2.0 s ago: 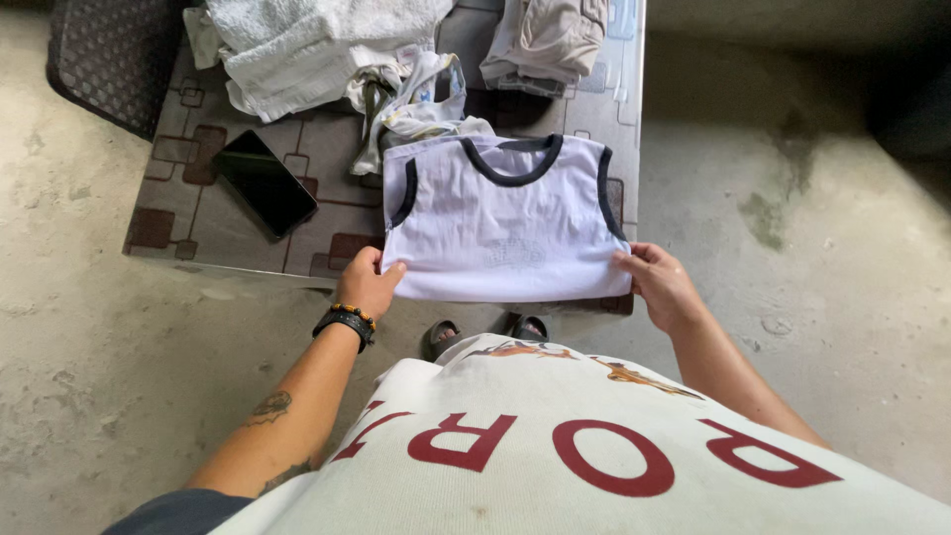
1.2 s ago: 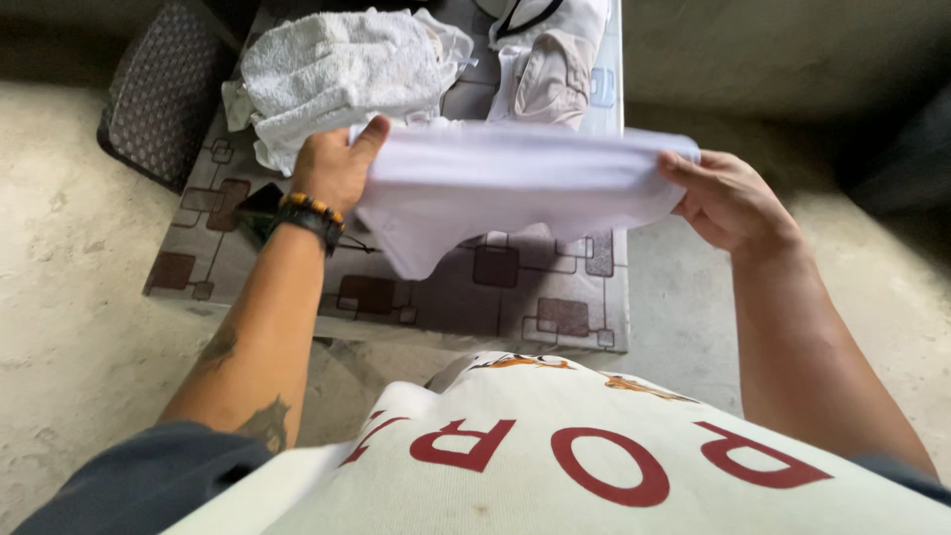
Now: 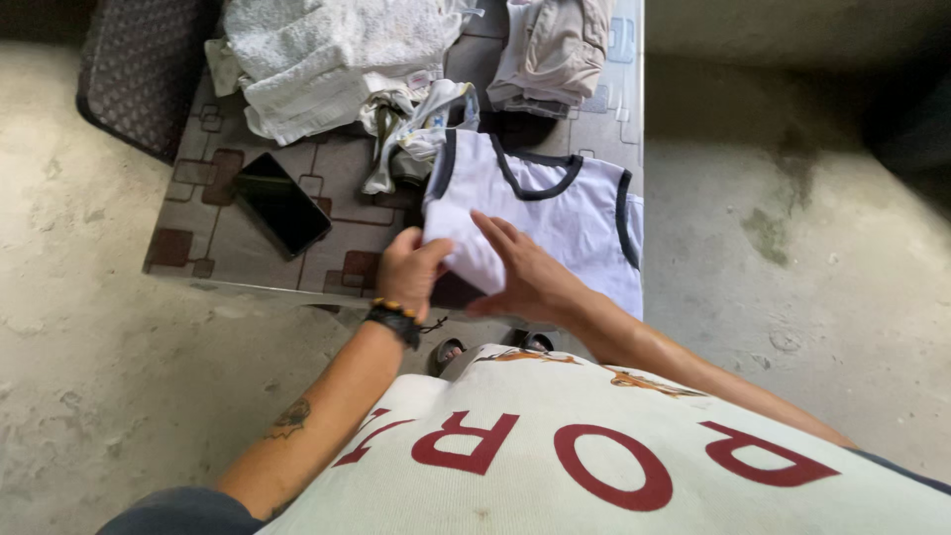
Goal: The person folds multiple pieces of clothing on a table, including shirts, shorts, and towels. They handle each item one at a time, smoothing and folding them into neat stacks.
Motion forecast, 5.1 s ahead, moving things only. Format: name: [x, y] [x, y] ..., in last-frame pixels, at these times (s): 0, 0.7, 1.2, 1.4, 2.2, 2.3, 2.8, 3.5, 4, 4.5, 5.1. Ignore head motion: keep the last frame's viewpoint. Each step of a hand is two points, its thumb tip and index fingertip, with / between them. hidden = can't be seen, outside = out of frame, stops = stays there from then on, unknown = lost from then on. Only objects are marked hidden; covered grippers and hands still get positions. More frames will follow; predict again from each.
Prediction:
white tank top with navy trim: [535, 215] [481, 136] [523, 234] [505, 234] [522, 215] [524, 210] [512, 229] [513, 211] [534, 200] [541, 193] [481, 80]
left hand: [451, 241]/[448, 240] [586, 138]/[531, 72] [444, 282]/[395, 252] [460, 283]/[423, 269] [538, 309]/[541, 264] [533, 316]/[526, 273] [507, 269]/[500, 270] [475, 213]/[463, 216] [483, 200]/[476, 209] [529, 169]/[507, 151] [454, 68]/[403, 59]
right hand: [492, 295]/[493, 218] [608, 187]/[598, 144] [632, 258]/[631, 246] [597, 279]/[575, 245] [555, 267]/[564, 233] [534, 275]/[527, 255] [531, 327]/[520, 269] [493, 285]/[481, 217] [550, 200]/[544, 184] [573, 166]/[555, 159] [504, 61]/[552, 24]

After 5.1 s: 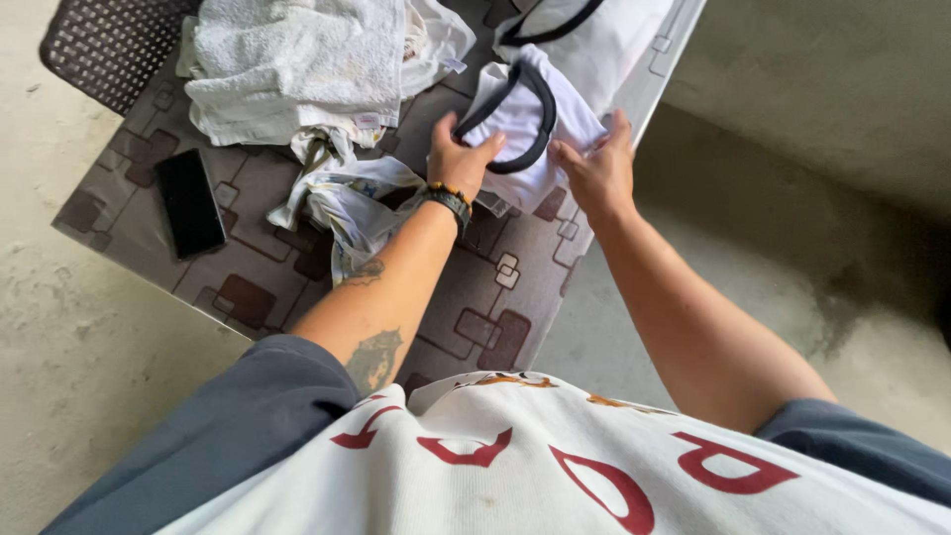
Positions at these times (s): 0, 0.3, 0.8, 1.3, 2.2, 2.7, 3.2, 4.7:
white tank top with navy trim: [532, 126] [516, 110] [523, 93] [612, 138] stops
white underwear with blue and yellow print: [364, 208] [364, 208] [364, 208] [440, 208] [580, 358] [496, 405] [515, 383] [557, 387]
left hand: [504, 134]/[453, 114] [481, 144]/[447, 123] [407, 199]/[393, 173] [432, 185]/[431, 181] [456, 300]/[472, 307] [507, 313]/[505, 281] [479, 289]/[504, 263] [446, 292]/[461, 311]
right hand: [556, 139]/[613, 105] [489, 153]/[498, 104] [489, 131]/[496, 91] [464, 261]/[457, 203] [679, 279]/[650, 266] [539, 341]/[535, 307] [507, 331]/[519, 299] [664, 337]/[630, 335]

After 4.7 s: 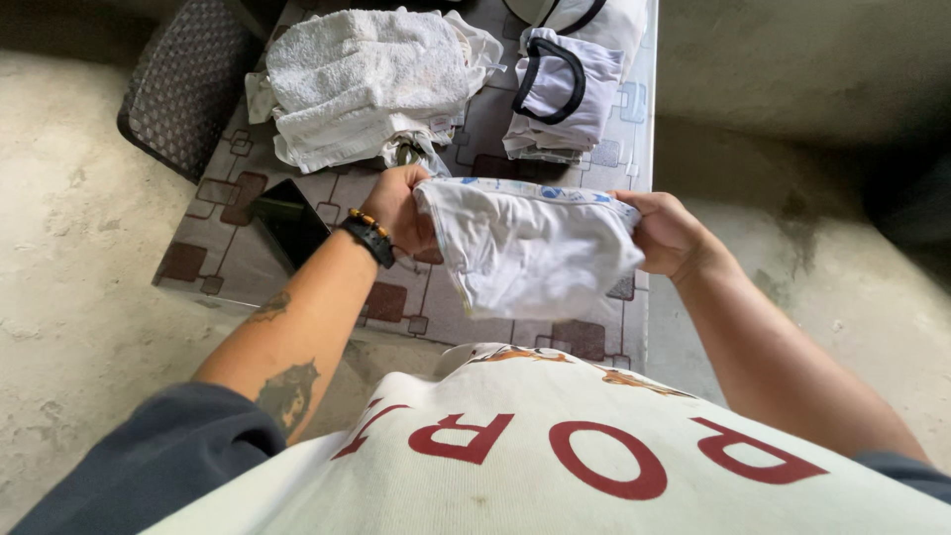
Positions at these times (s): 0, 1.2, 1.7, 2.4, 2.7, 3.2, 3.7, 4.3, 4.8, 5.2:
white underwear with blue and yellow print: [530, 245] [523, 239] [524, 181] [525, 166] [525, 157] [526, 139] stops
white tank top with olive trim: [412, 152] [412, 152] [381, 154] [450, 119] [536, 153] [536, 231] [549, 215] [524, 228] [526, 166] [542, 181]
white terry towel: [374, 83] [374, 83] [374, 83] [374, 83] [337, 88] [371, 114] stops
left hand: [429, 176]/[443, 188] [512, 238]/[482, 212] [394, 171]/[354, 152] [445, 190]/[416, 136] [403, 127]/[335, 58] [476, 151]/[495, 146] [585, 109]/[599, 139] [498, 166]/[488, 150] [349, 83]/[331, 68] [343, 78]/[369, 59]
right hand: [613, 195]/[585, 201] [528, 240]/[554, 215] [546, 186]/[568, 165] [488, 101]/[470, 98] [626, 97]/[606, 83] [588, 180]/[585, 141] [613, 104]/[614, 94] [552, 237]/[558, 207] [731, 83]/[718, 78] [762, 90]/[765, 64]

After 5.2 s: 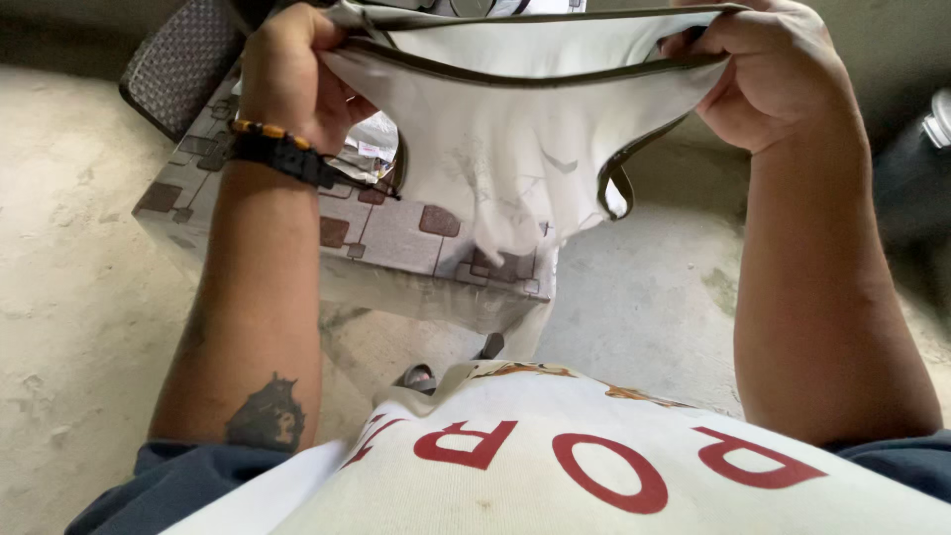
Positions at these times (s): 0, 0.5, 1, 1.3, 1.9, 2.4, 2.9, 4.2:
white tank top with olive trim: [513, 126] [505, 92] [491, 212] [488, 211] [489, 154] [506, 191] [504, 198] [520, 190]
left hand: [335, 43]/[357, 28] [386, 24]/outside [407, 228]/[415, 201] [422, 194]/[401, 186] [345, 128]/[351, 128] [363, 127]/[359, 136] [366, 123]/[376, 117] [441, 177]/[408, 181]
right hand: [696, 34]/[695, 10] outside [578, 212]/[571, 202] [572, 188]/[579, 179] [648, 136]/[640, 142] [664, 123]/[661, 122] [646, 136]/[648, 123] [452, 266]/[435, 210]

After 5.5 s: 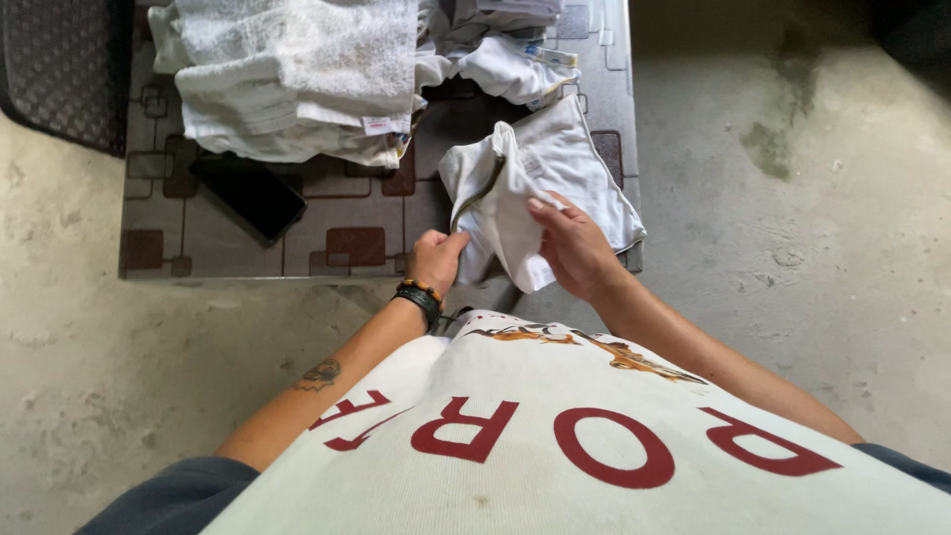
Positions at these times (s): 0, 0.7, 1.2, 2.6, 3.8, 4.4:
white tank top with olive trim: [538, 193] [537, 178] [531, 186] [526, 188] [553, 222] [556, 140]
left hand: [465, 237]/[459, 250] [464, 158]/[445, 124] [461, 176]/[436, 172] [532, 100]/[524, 92] [563, 241]/[534, 205] [533, 146]/[487, 126]
right hand: [538, 205]/[527, 199] [506, 237]/[501, 222] [596, 191]/[633, 170] [580, 209]/[569, 196] [587, 218]/[620, 198] [570, 126]/[548, 125]

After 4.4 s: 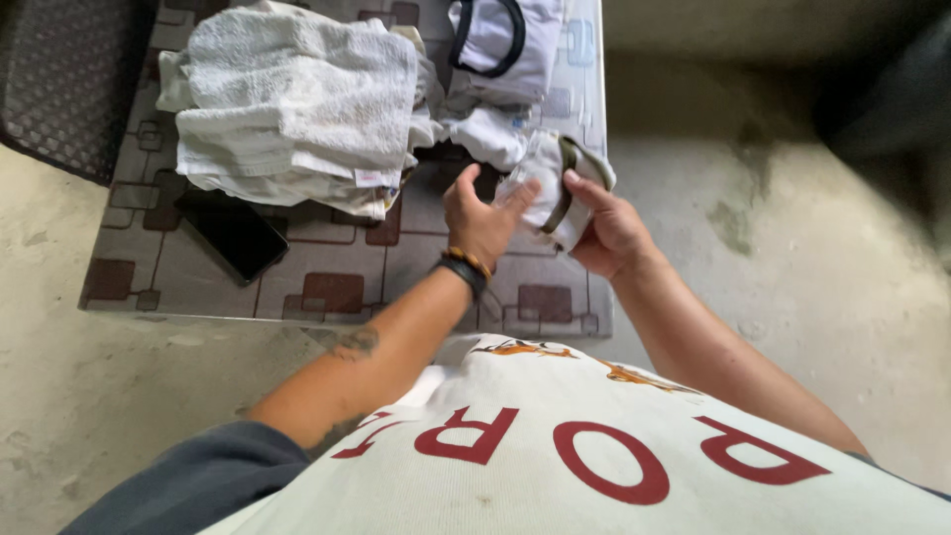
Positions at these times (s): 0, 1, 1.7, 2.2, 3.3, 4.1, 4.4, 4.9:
white tank top with olive trim: [557, 186] [416, 48] [523, 89] stops
white terry towel: [297, 107] [297, 107] [242, 88] [361, 280] [439, 341] [391, 332] [421, 341] [504, 253]
left hand: [536, 190]/[493, 168] [382, 112]/[371, 83] [353, 103]/[360, 82] [184, 265]/[201, 266] [384, 309]/[344, 294] [327, 326]/[319, 301] [400, 362]/[346, 236] [349, 359]/[358, 328]
right hand: [571, 174]/[550, 171] [417, 79]/[412, 43] [388, 110]/[362, 8] [529, 274]/[504, 237] [497, 301]/[486, 274] [479, 309]/[485, 260] [433, 286]/[459, 256] [610, 138]/[591, 104]

